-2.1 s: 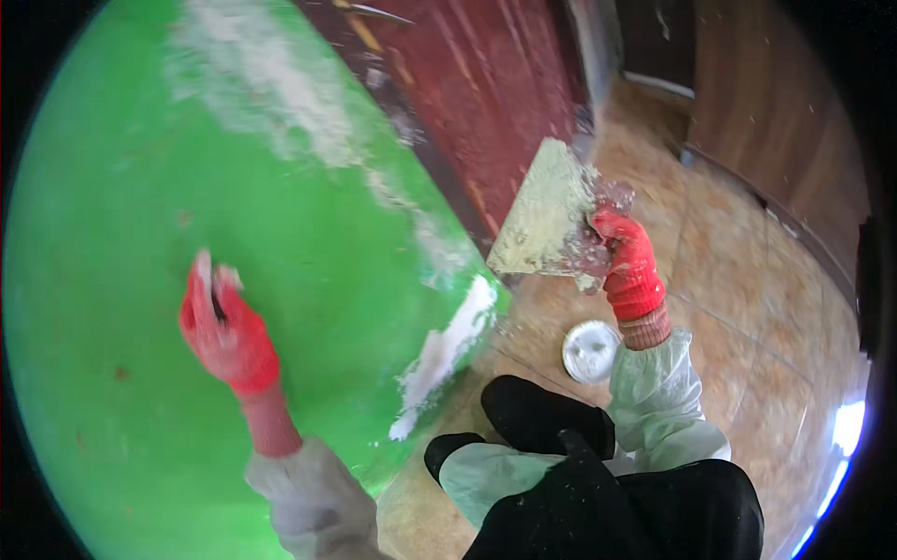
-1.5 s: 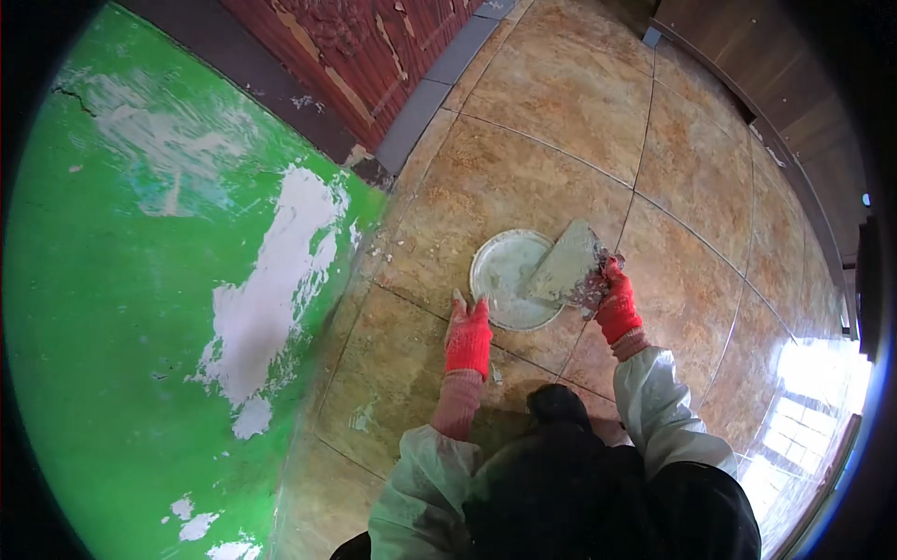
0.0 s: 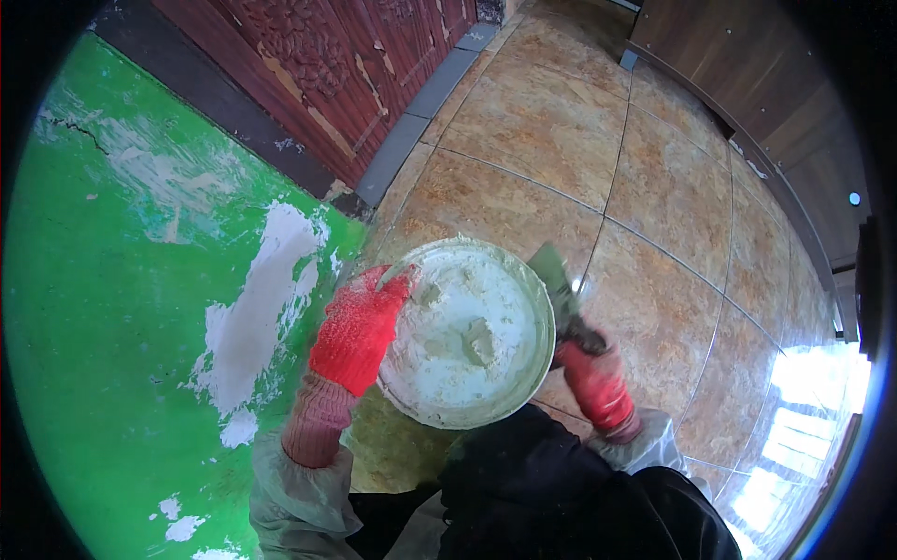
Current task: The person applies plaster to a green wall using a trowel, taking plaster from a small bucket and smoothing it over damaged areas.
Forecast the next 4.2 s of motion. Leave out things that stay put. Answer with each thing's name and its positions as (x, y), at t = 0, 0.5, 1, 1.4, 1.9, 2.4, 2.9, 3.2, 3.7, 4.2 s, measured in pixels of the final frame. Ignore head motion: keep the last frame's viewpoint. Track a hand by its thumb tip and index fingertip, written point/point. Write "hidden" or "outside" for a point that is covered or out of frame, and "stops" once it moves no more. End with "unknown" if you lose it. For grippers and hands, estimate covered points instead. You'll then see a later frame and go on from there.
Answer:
wide plaster-covered trowel: (563, 297) (603, 290) (624, 372) (632, 355) (608, 349) (600, 345) (526, 349) (507, 344) (486, 308) (502, 317)
left hand: (414, 282)/(392, 280) (409, 284)/(385, 279) (402, 288)/(385, 280) (402, 328)/(395, 275) (409, 330)/(403, 277) (431, 317)/(408, 289) (428, 339)/(411, 326) (432, 340)/(416, 319) (434, 338)/(419, 317) (436, 339)/(425, 317)
right hand: (556, 348)/(557, 310) (635, 310)/(628, 273) (639, 329)/(635, 314) (627, 307)/(632, 278) (596, 309)/(601, 275) (579, 309)/(581, 288) (503, 324)/(511, 315) (493, 338)/(500, 330) (487, 312)/(491, 299) (493, 311)/(495, 301)

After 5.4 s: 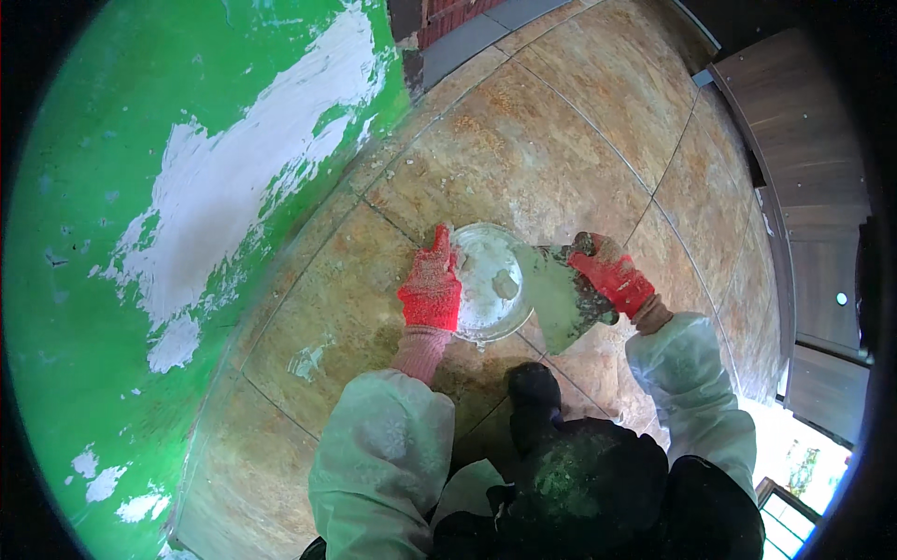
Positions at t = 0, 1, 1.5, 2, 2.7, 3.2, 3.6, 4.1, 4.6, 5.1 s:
wide plaster-covered trowel: (563, 291) (558, 273) (547, 264) (548, 295) (540, 268) (488, 213) (480, 212) (464, 201) (535, 277) (545, 288)
left hand: (450, 261)/(441, 229) (439, 250)/(430, 225) (501, 223)/(494, 200) (470, 253)/(463, 232) (389, 195)/(370, 174) (403, 176)/(392, 156) (406, 170)/(398, 152) (430, 174)/(418, 160) (426, 264)/(410, 243) (362, 236)/(349, 223)
right hand: (571, 259)/(576, 255) (571, 238)/(568, 236) (554, 228)/(545, 222) (557, 261)/(554, 256) (556, 232)/(551, 233) (500, 178)/(499, 183) (504, 180)/(501, 183) (487, 169)/(484, 169) (547, 261)/(546, 245) (561, 267)/(563, 255)

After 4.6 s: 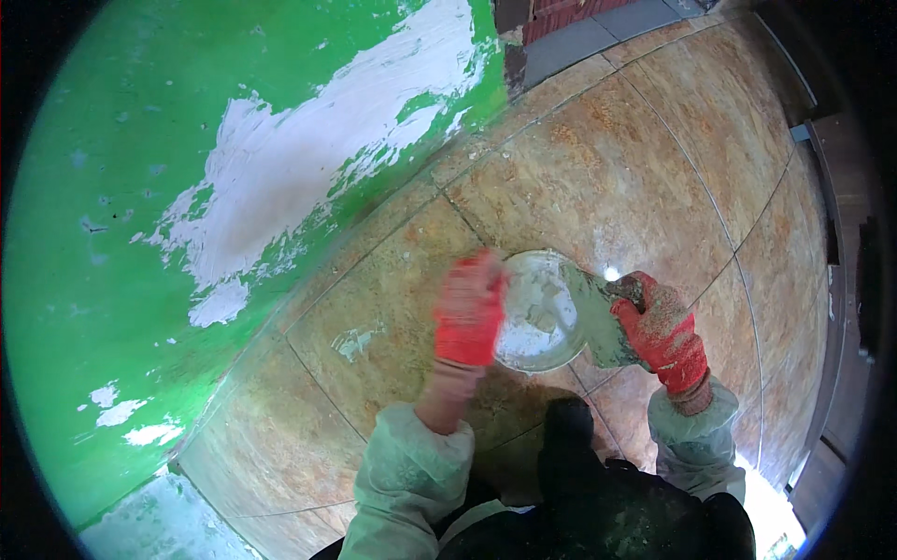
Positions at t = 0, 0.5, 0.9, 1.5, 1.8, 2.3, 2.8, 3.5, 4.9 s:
wide plaster-covered trowel: (603, 316) (609, 329) (610, 329) (624, 331) (624, 331) (628, 333) (603, 339) (593, 316) (679, 155)
left hand: (496, 274)/(483, 249) (435, 229)/(424, 212) (467, 287)/(470, 273) (497, 159)/(490, 148) (517, 159)/(510, 147) (555, 219)/(553, 203) (538, 290)/(544, 264) (540, 290)/(550, 258) outside
right hand: (619, 303)/(622, 286) (631, 313)/(635, 298) (632, 313)/(638, 297) (644, 318)/(649, 305) (643, 318)/(647, 306) (649, 321)/(654, 310) (623, 317)/(623, 312) (608, 288)/(601, 282) (749, 100)/(717, 70)

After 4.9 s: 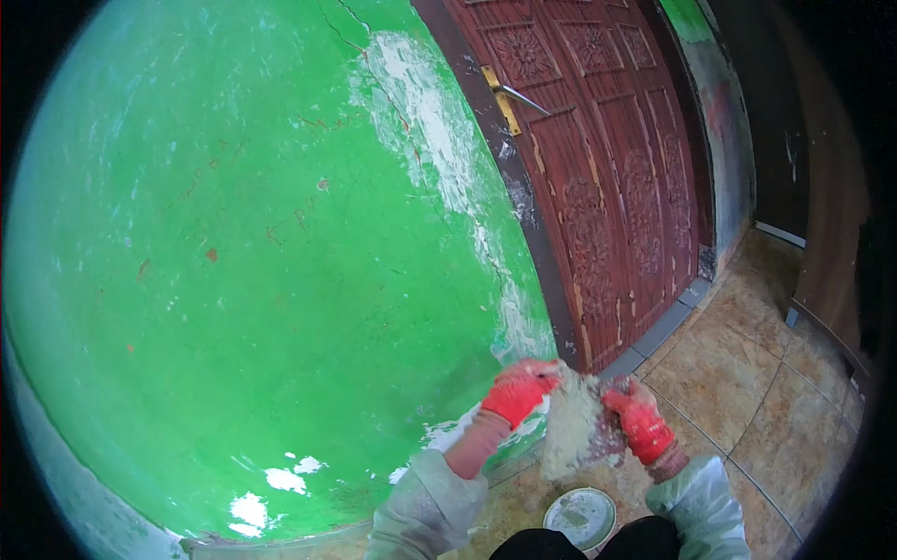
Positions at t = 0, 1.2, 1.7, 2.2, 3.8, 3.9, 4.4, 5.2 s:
wide plaster-covered trowel: (583, 420) (489, 247) (506, 287) (494, 279) (521, 259) (509, 218) (505, 202) (521, 259)
small putty knife: hidden hidden hidden hidden (423, 276) (428, 292) (449, 306) (489, 365)
left hand: (554, 383)/(553, 369) (445, 228)/(458, 199) (474, 231)/(465, 194) (465, 219)/(468, 196) (432, 281)/(432, 264) (438, 294)/(437, 277) (455, 311)/(454, 294) (489, 376)/(488, 368)
right hand: (600, 398)/(599, 392) (462, 279)/(465, 245) (462, 320)/(464, 285) (519, 295)/(507, 276) (491, 282)/(488, 262) (495, 248)/(484, 231) (490, 241)/(476, 209) (497, 291)/(486, 264)

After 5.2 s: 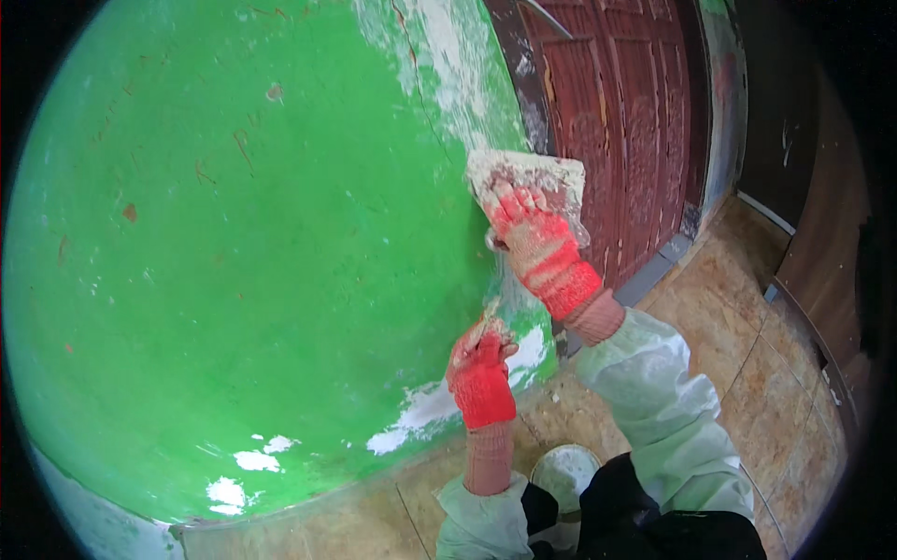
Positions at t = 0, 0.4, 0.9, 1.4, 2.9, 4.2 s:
wide plaster-covered trowel: (530, 193) (552, 313) (591, 411) (575, 416) (559, 393) (519, 213)
small putty knife: (486, 319) (511, 325) (536, 405) hidden hidden (484, 188)
left hand: (488, 333)/(484, 321) (500, 339)/(499, 323) (534, 418)/(530, 410) (547, 402)/(544, 393) (550, 366)/(555, 352) (476, 207)/(490, 179)
right hand: (499, 230)/(486, 196) (567, 317)/(551, 289) (602, 392)/(600, 396) (586, 401)/(585, 407) (578, 374)/(572, 368) (507, 244)/(516, 199)

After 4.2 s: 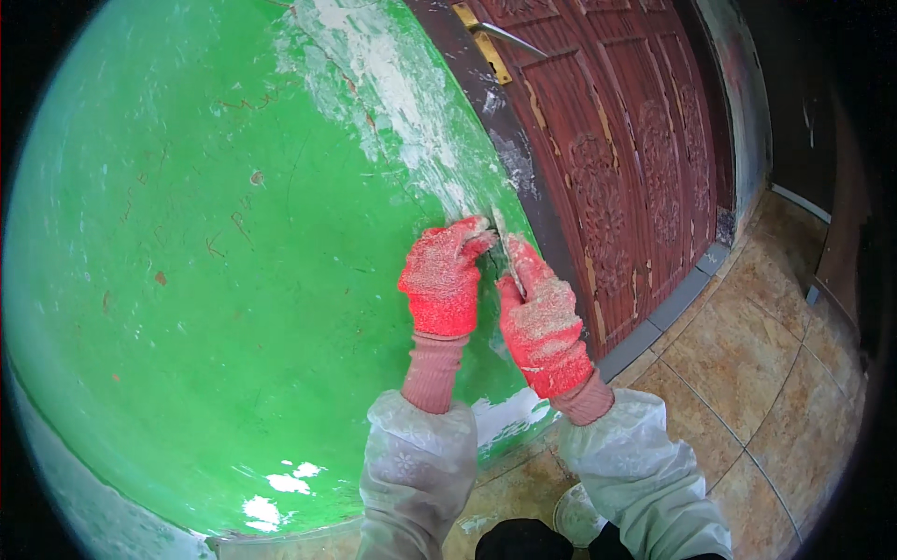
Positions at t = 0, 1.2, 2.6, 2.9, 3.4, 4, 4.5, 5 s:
wide plaster-covered trowel: (510, 259) (548, 280) (561, 315) (549, 325) (503, 230) (518, 258) (522, 281) (522, 307)
small putty knife: (476, 237) (478, 377) (482, 386) (475, 385) (465, 391) (442, 401) stops
left hand: (471, 256)/(480, 228) (488, 378)/(485, 361) (492, 392)/(482, 373) (483, 393)/(477, 375) (472, 394)/(462, 378) (454, 404)/(446, 389) (447, 405)/(434, 388) (454, 403)/(438, 389)
right hand: (501, 291)/(506, 246) (506, 314)/(502, 278) (601, 319)/(604, 331) (598, 326)/(602, 340) (491, 286)/(494, 230) (483, 287)/(483, 248) (484, 309)/(481, 274) (503, 324)/(493, 287)

